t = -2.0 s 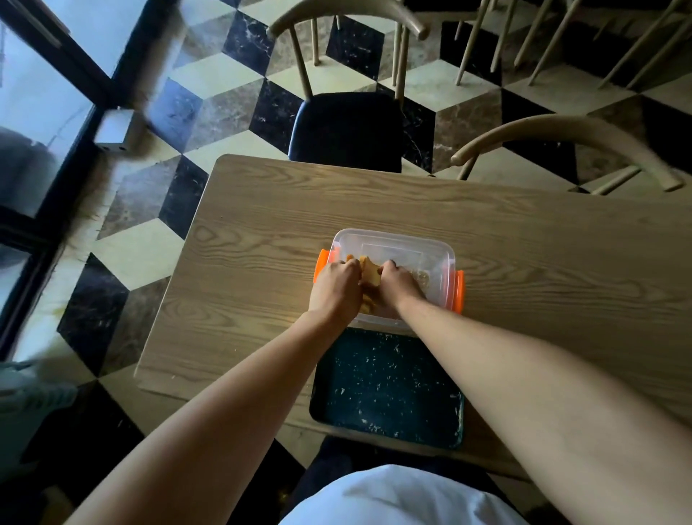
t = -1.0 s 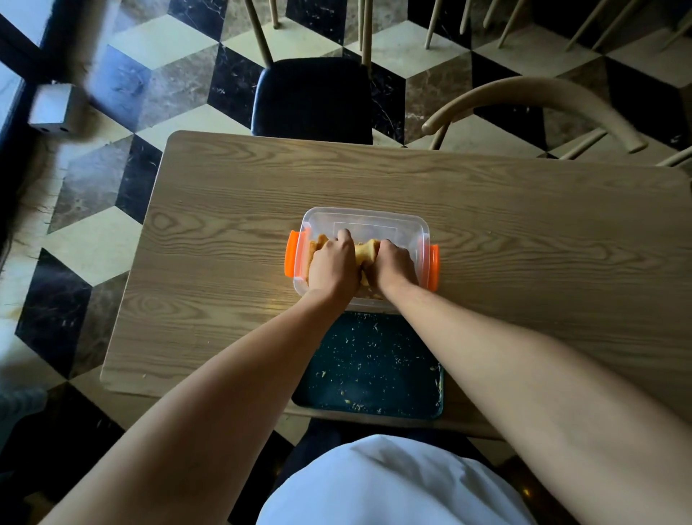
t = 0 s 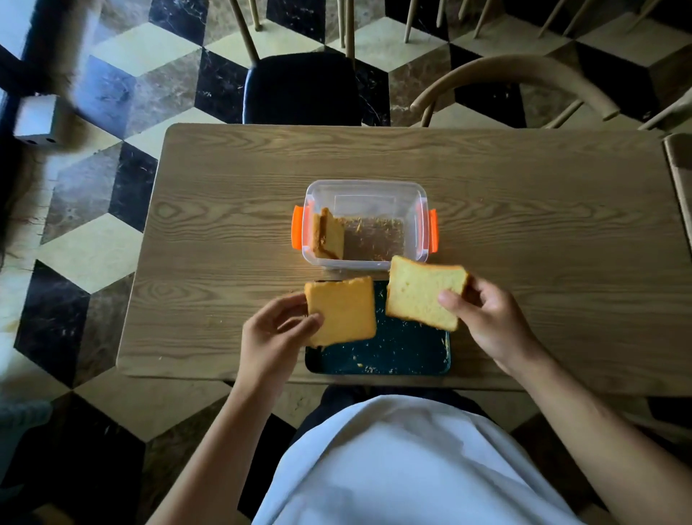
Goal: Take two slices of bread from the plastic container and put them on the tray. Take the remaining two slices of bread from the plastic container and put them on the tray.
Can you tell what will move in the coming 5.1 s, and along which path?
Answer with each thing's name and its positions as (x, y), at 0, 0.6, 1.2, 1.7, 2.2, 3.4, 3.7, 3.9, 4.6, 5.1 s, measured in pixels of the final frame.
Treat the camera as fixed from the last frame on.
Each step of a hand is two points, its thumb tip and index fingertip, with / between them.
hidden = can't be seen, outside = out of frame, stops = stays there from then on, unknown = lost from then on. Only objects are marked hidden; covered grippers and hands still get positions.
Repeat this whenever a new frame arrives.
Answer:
slice of bread: (425, 292) (418, 302) stops
slice of bread: (333, 235) (333, 235) (333, 235) (333, 235) (333, 235) (346, 228) (364, 235) (362, 237) (413, 247) (422, 337)
slice of bread: (320, 235) (320, 235) (320, 235) (320, 235) (320, 235) (329, 217) (338, 221) (338, 227) (311, 240) (335, 341)
left hand: (319, 318)/(313, 296) (331, 313)/(327, 302) (337, 311)/(327, 293) (334, 311)/(322, 295) (334, 246)/(334, 238) (350, 246)/(336, 218) (344, 250)/(341, 221) (338, 238)/(337, 214) (295, 254)/(283, 216) (321, 350)/(314, 327)
right hand: (439, 294)/(437, 279) (427, 297)/(427, 296) (426, 300)/(438, 292) (427, 298)/(450, 282) (367, 247)/(362, 248) (336, 222)/(347, 223) (355, 225)/(365, 225) (359, 236)/(366, 232) (428, 245)/(428, 236) (431, 333)/(430, 323)

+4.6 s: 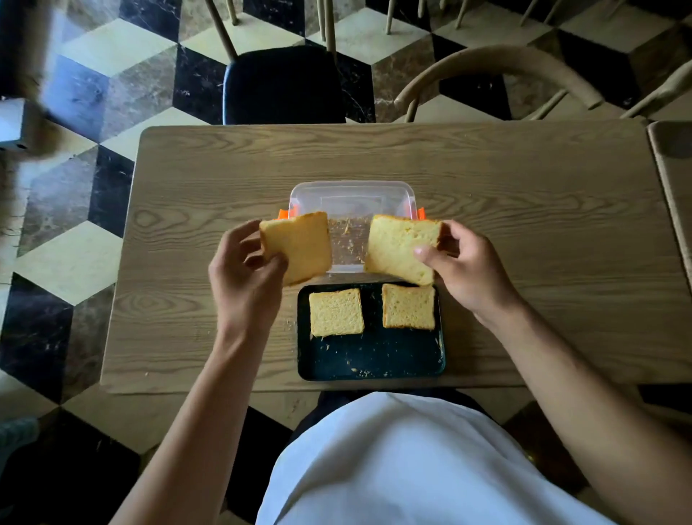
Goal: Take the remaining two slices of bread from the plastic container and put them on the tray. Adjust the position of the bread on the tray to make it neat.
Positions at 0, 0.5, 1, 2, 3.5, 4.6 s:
slice of bread: (402, 249) (415, 337) stops
slice of bread: (296, 248) (327, 347) (335, 352) (334, 352) (326, 350) (327, 354)
left hand: (281, 262)/(266, 223) (314, 357)/(305, 333) (323, 352)/(311, 332) (318, 315)/(320, 324) (308, 356)/(301, 346) (320, 371)/(312, 360)
right hand: (417, 247)/(417, 237) (424, 334)/(423, 324) (424, 338)/(433, 321) (342, 306)/(361, 294) (348, 348)/(353, 343) (344, 358)/(355, 343)

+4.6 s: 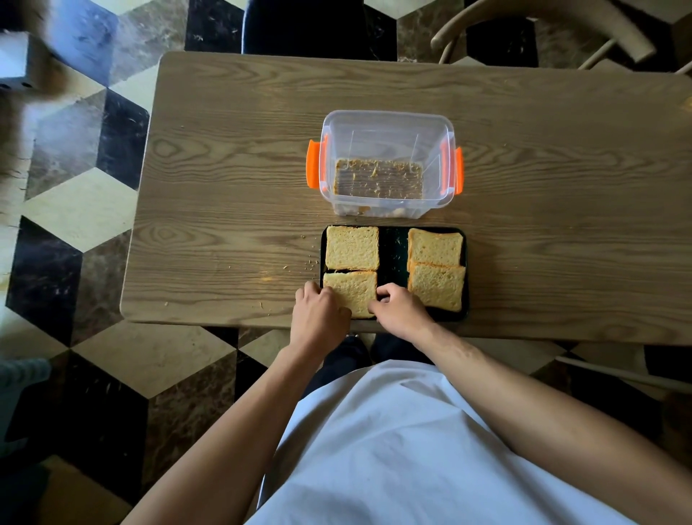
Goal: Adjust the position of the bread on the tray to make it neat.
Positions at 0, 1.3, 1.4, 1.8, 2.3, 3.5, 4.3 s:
left hand: (342, 310)/(333, 301) (421, 301)/(412, 292) (422, 305)/(414, 300) (417, 273)/(413, 277) (421, 263)/(421, 273) (426, 298)/(414, 288) (395, 274)/(392, 249)
right hand: (367, 299)/(376, 288) (454, 293)/(456, 267) (454, 294)/(457, 271) (448, 279)/(458, 262) (446, 263)/(454, 255) (456, 293)/(460, 274) (445, 284)/(454, 257)

